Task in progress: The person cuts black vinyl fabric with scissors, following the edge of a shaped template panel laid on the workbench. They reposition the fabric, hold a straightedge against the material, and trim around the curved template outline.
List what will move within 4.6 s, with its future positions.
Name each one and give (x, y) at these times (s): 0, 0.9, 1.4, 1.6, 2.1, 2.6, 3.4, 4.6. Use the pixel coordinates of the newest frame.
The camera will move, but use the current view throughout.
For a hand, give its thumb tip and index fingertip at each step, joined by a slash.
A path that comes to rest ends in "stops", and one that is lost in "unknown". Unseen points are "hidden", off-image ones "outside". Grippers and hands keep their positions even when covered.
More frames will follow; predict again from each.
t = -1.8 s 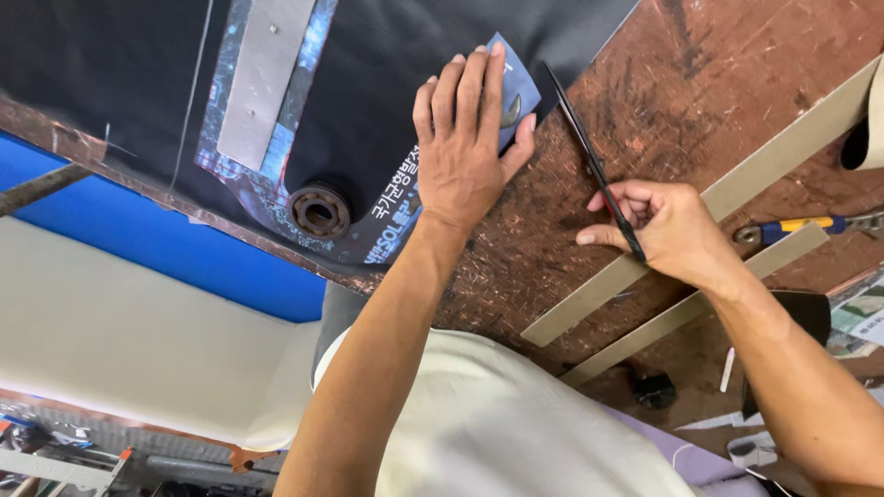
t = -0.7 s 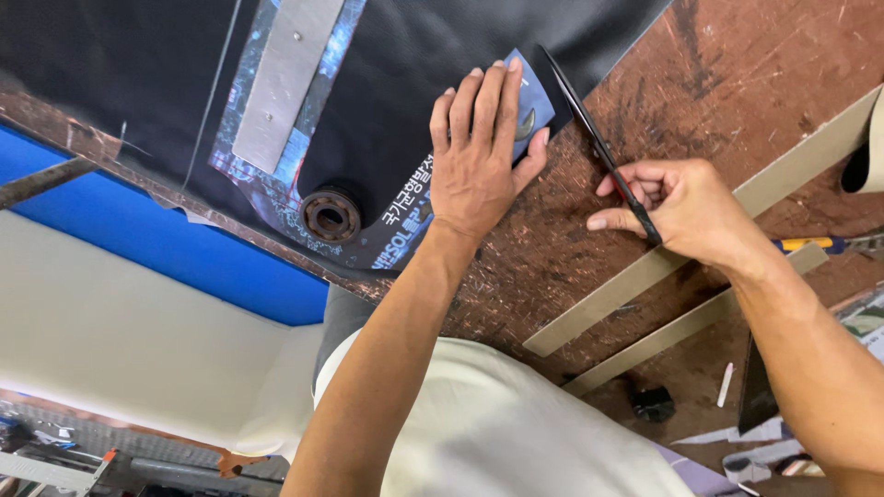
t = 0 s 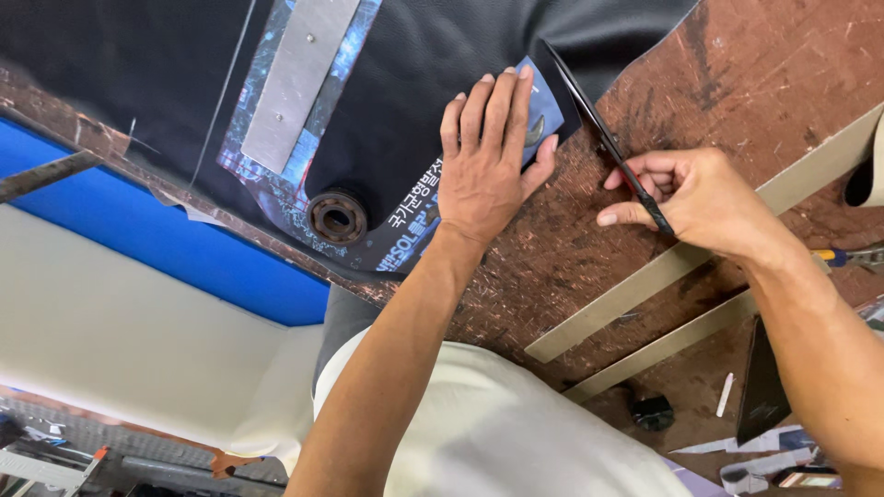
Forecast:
black scissors with red-trimmed handles: (609, 144) (571, 138) (496, 261) (452, 379) (196, 455) (139, 429) (93, 432) (75, 435)
black vinyl sheet with cream backing: (191, 80) (191, 80) (191, 80) (191, 80) (191, 80) outside outside outside
left hand: (548, 136)/(522, 71) (513, 151)/(480, 90) (437, 284)/(381, 220) (276, 424)/(235, 387) (34, 410)/(6, 405) outside outside outside
right hand: (603, 219)/(610, 190) (569, 213)/(579, 183) (498, 340)/(518, 302) (445, 472)/(463, 422) outside (152, 496)/(170, 464) outside/(119, 464) outside/(101, 469)

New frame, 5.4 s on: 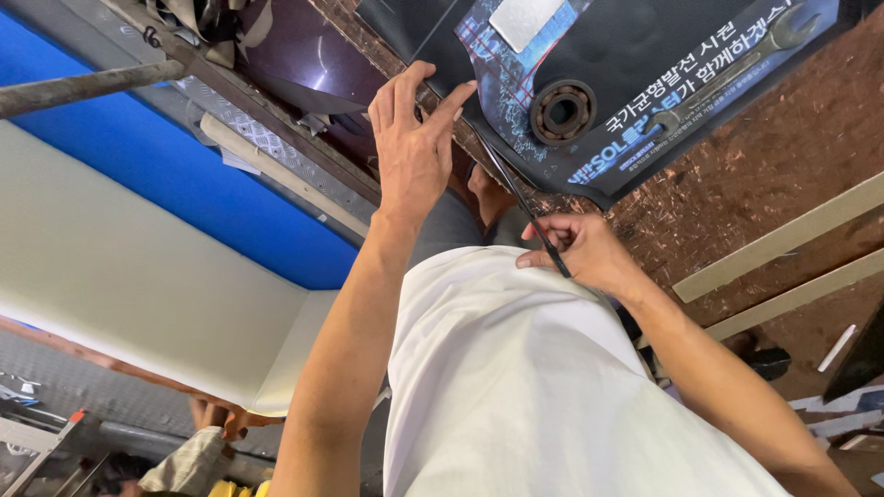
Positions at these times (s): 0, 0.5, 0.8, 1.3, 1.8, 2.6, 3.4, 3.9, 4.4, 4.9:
black scissors with red-trimmed handles: (522, 202) (505, 199) (495, 198) (482, 187) (470, 183) (462, 196) (441, 207) (438, 209) (445, 210) (453, 187)
black vinyl sheet with cream backing: (421, 25) (417, 19) (415, 18) (409, 8) (396, 9) (382, 25) (359, 56) (357, 63) (367, 60) outside
left hand: (449, 120)/(471, 87) (452, 107)/(459, 80) (451, 106)/(440, 87) (438, 92)/(434, 85) (417, 84)/(415, 75) (387, 76)/(392, 68) (360, 96)/(361, 82) (351, 96)/(354, 84) (361, 94)/(362, 82) (375, 73)/(363, 56)
right hand: (520, 265)/(527, 244) (498, 263)/(511, 249) (481, 260)/(496, 248) (462, 250)/(479, 240) (450, 252)/(466, 244) (442, 260)/(458, 251) (429, 271)/(441, 264) (429, 270)/(440, 264) (439, 272)/(450, 265) (441, 253)/(455, 244)

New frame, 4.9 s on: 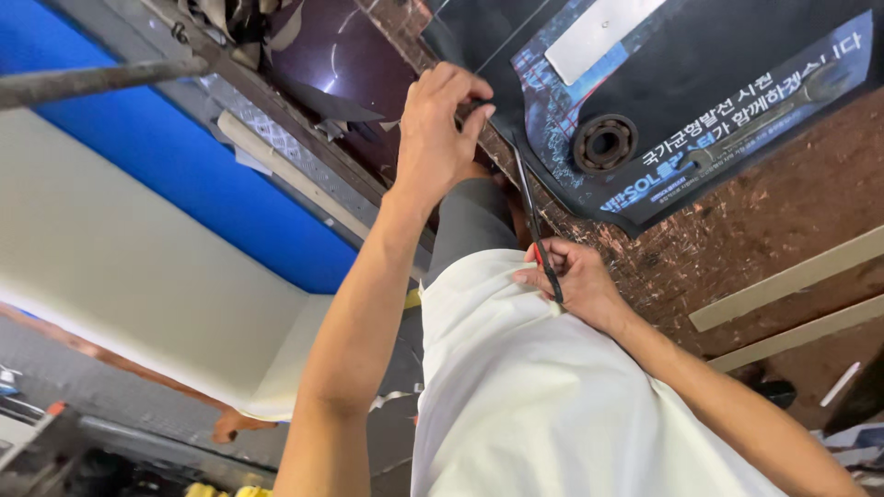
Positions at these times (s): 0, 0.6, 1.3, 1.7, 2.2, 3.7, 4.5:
black scissors with red-trimmed handles: (532, 218) (514, 197) (488, 178) (480, 168) (476, 158) (480, 113) (478, 67)
black vinyl sheet with cream backing: (490, 34) outside outside outside outside outside outside
left hand: (487, 113)/(481, 98) (476, 80)/(475, 69) (454, 53)/(453, 43) (446, 51)/(444, 41) (432, 42)/(430, 31) (402, 22)/(397, 11) outside
right hand: (516, 279)/(528, 271) (492, 258)/(508, 248) (454, 233)/(476, 225) (447, 226)/(469, 214) (444, 216)/(465, 205) (462, 181)/(486, 167) (468, 134)/(493, 120)

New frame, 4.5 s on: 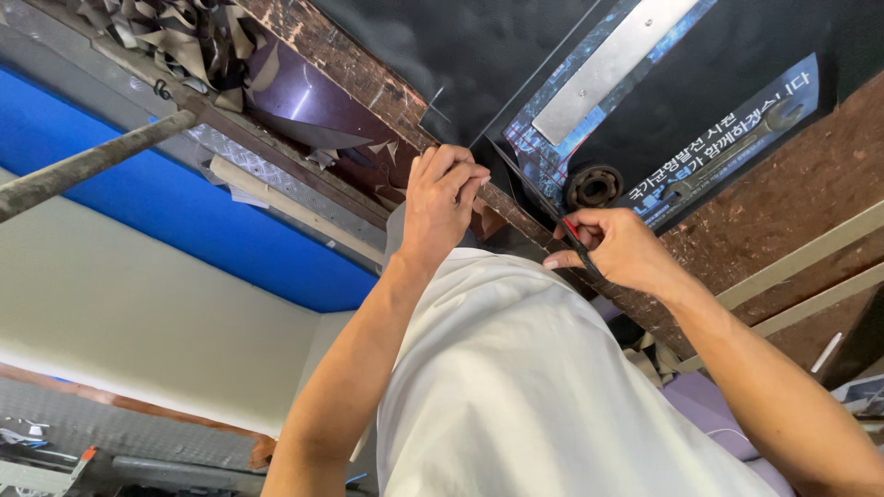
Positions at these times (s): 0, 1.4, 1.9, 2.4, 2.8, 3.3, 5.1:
black scissors with red-trimmed handles: (547, 210) (732, 276) (695, 289) (751, 282) (765, 291) (767, 295) (705, 302)
black vinyl sheet with cream backing: (463, 52) outside (661, 10) outside (834, 30) (818, 16) outside
left hand: (484, 181)/(485, 174) (524, 193)/(527, 189) (521, 224)/(511, 214) (522, 233)/(512, 225) (540, 248)/(528, 241) (531, 244)/(520, 237) (535, 244)/(522, 232)
right hand: (548, 266)/(561, 245) (698, 275)/(716, 279) (676, 288)/(684, 296) (695, 307)/(720, 305) (704, 319)/(727, 315) (705, 321)/(729, 319) (688, 296)/(702, 300)

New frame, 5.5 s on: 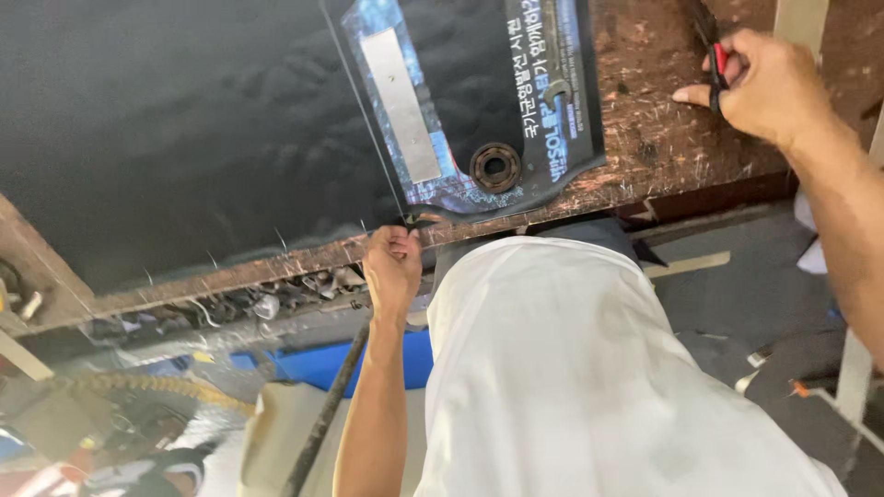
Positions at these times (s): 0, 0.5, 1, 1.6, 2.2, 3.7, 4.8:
black scissors with red-trimmed handles: (710, 34) (648, 128) (395, 275) (359, 274) (351, 270) (322, 216) (288, 178)
black vinyl sheet with cream backing: (207, 117) (185, 130) (91, 115) (108, 126) (108, 135) (84, 118) (63, 102)
left hand: (414, 233)/(408, 236) (385, 237)/(378, 241) (307, 235)/(308, 233) (301, 235)/(302, 236) (295, 238)/(297, 237) (292, 243)/(293, 241) (281, 238)/(285, 234)
right hand: (683, 103)/(727, 83) (618, 196)/(635, 170) (395, 330)/(401, 310) (338, 318)/(355, 304) (328, 314)/(348, 302) (304, 268)/(323, 255) (269, 220)/(288, 215)

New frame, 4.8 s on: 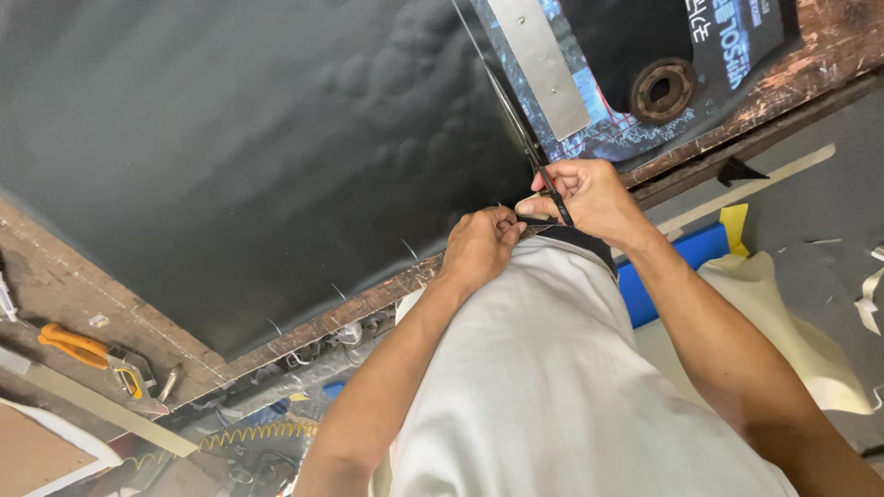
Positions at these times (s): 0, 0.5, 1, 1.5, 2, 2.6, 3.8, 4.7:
black scissors with red-trimmed handles: (533, 152) (518, 128) (504, 102) (485, 81) (472, 64) (467, 62) (570, 174) (371, 90)
black vinyl sheet with cream backing: (269, 138) (259, 133) (250, 126) (236, 119) (221, 120) (216, 121) (206, 97) outside
left hand: (521, 228)/(516, 225) (517, 225)/(512, 224) (515, 221)/(509, 223) (510, 219)/(505, 219) (505, 220)/(502, 221) (507, 222)/(502, 226) (298, 170)/(306, 167) (309, 40)/outside
right hand: (521, 208)/(535, 197) (509, 188)/(522, 176) (492, 165)/(508, 154) (474, 142)/(490, 128) (459, 126)/(476, 114) (458, 125)/(475, 114) (563, 243)/(573, 226) (333, 134)/(351, 135)

